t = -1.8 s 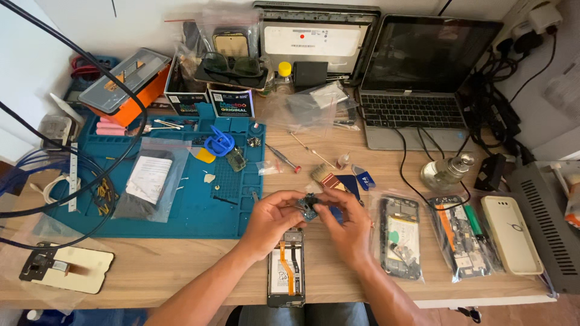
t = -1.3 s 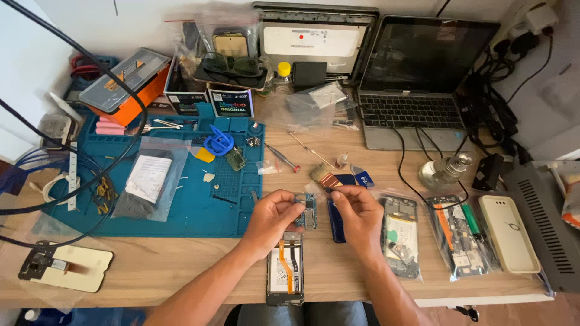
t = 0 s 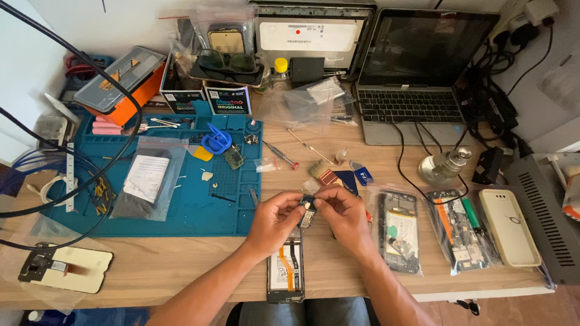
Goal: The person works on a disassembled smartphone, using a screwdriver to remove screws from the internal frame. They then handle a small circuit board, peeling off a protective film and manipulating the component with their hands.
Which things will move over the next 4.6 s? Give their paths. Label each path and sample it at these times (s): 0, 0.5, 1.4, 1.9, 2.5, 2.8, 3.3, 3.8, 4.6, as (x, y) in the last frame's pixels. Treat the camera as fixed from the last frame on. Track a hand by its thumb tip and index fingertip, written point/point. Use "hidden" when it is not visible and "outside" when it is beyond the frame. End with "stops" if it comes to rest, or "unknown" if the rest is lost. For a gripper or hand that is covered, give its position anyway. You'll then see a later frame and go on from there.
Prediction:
left hand: (302, 209)/(306, 196) (300, 207)/(305, 200) (299, 210)/(304, 201) (300, 209)/(301, 202) (298, 209)/(299, 204) (301, 209)/(302, 203) (302, 210)/(304, 205) stops

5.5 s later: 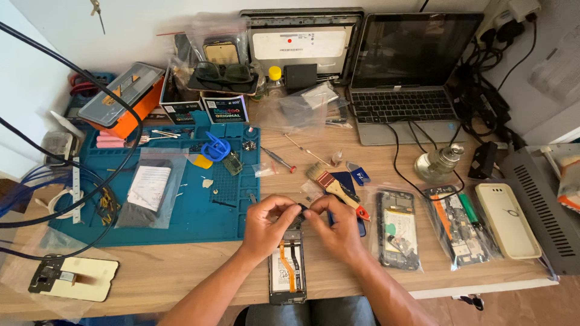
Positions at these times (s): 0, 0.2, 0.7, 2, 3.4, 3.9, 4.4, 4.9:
small blue circuit board: (300, 215) (302, 217) (297, 215) (298, 210) (297, 200) stops
left hand: (300, 207)/(300, 207) (303, 210)/(302, 210) (292, 200)/(299, 204) (282, 199)/(295, 203) (284, 203)/(298, 194) (282, 196)/(296, 196) (272, 190)/(296, 198) (271, 191)/(294, 197)
right hand: (306, 212)/(311, 213) (309, 213)/(312, 214) (309, 204)/(312, 210) (312, 204)/(313, 205) (292, 216)/(296, 217) (319, 200)/(316, 184) (315, 202)/(314, 194) (313, 204)/(313, 193)

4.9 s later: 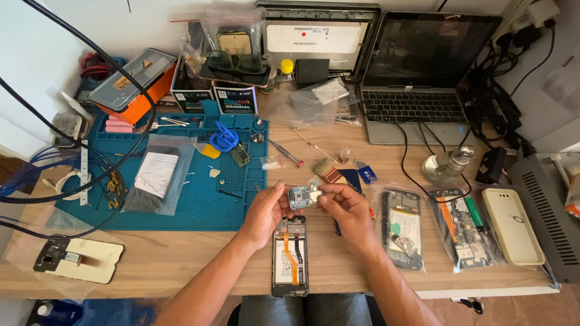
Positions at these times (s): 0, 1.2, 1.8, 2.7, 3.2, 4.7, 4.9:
small blue circuit board: (304, 196) (296, 183) (287, 180) (293, 184) (299, 183) (303, 186) (303, 186)
tiny dark phone component: hidden hidden hidden (320, 184) (325, 189) (321, 197) (320, 198)
left hand: (281, 184)/(303, 191) (291, 192)/(290, 179) (283, 187)/(283, 177) (290, 191)/(291, 182) (296, 198)/(297, 181) (302, 203)/(302, 191) (302, 202)/(302, 192)
right hand: (321, 199)/(322, 188) (334, 187)/(334, 174) (312, 197)/(313, 194) (323, 190)/(321, 183) (327, 186)/(323, 183) (327, 196)/(322, 189) (326, 197)/(322, 190)

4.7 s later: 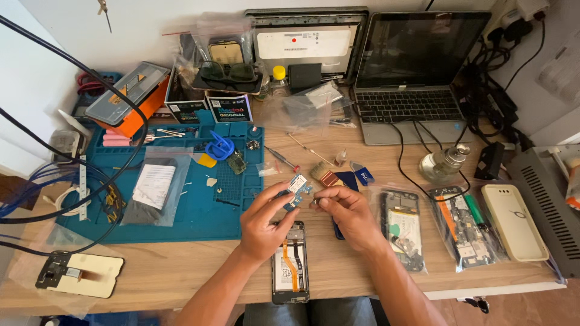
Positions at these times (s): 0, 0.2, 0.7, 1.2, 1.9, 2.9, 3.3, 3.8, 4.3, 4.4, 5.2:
right hand: (322, 200)/(316, 194) (320, 201)/(316, 195) (321, 202)/(316, 197) (316, 205)/(312, 199) (316, 204)/(315, 198) (312, 204)/(310, 198) (307, 207)/(310, 199) stops

